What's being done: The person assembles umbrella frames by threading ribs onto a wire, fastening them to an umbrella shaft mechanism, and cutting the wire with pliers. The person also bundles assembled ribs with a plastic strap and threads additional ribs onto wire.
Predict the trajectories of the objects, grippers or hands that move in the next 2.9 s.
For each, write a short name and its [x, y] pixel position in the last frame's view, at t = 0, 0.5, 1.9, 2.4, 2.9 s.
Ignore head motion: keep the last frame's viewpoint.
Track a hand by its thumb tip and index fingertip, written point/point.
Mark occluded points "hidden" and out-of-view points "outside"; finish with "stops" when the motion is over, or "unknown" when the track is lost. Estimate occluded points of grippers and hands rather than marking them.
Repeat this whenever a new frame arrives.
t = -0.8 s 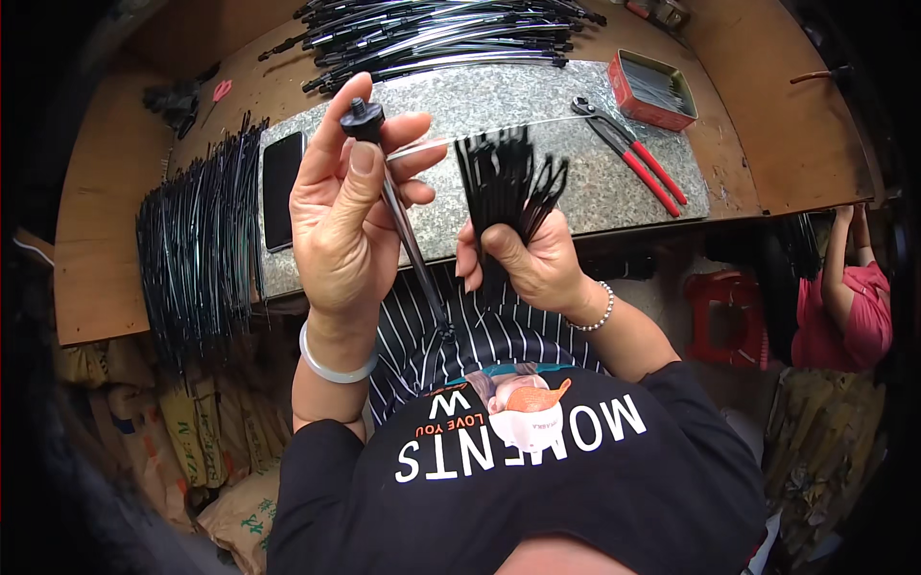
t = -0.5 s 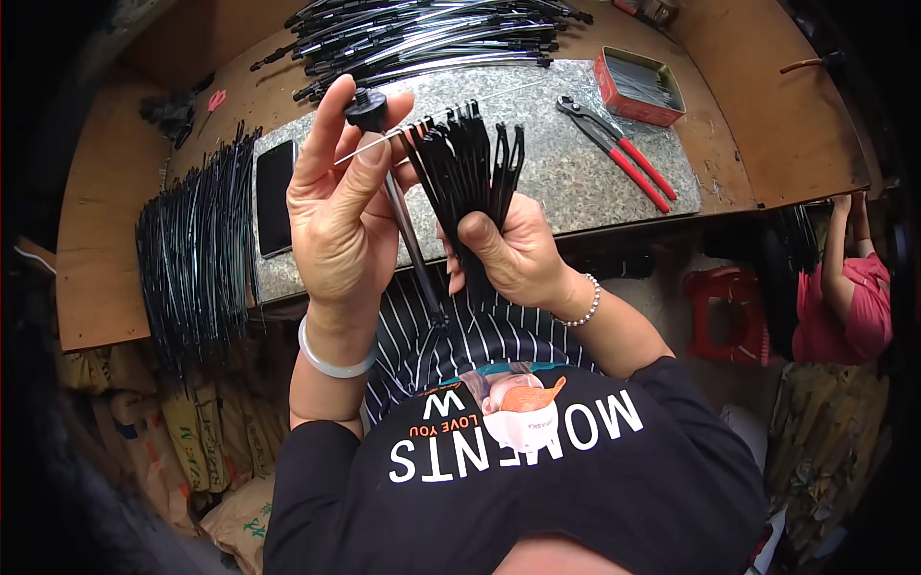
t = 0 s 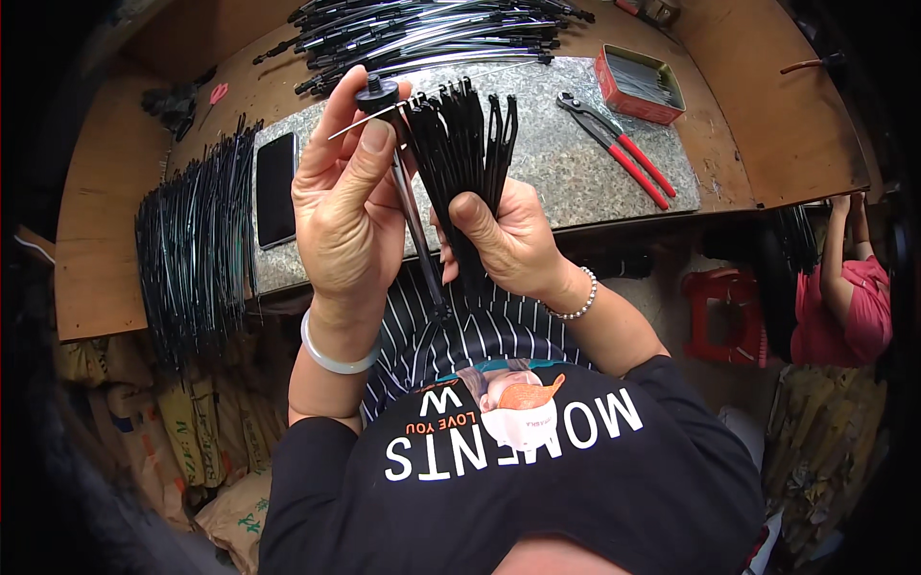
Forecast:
metal umbrella shaft with black cap: [410, 208] [421, 209] [433, 169] [427, 183] [433, 180]
thin metal wire: [417, 98] [429, 101] [485, 99] hidden hidden
left hand: [369, 131]/[358, 69] [379, 129]/[378, 78] [380, 133]/[414, 89] [365, 130]/[427, 97] [376, 129]/[436, 102]
right hand: [458, 201]/[424, 210] [446, 195]/[422, 193] [446, 202]/[442, 190] [444, 215]/[442, 190] [441, 200]/[452, 194]

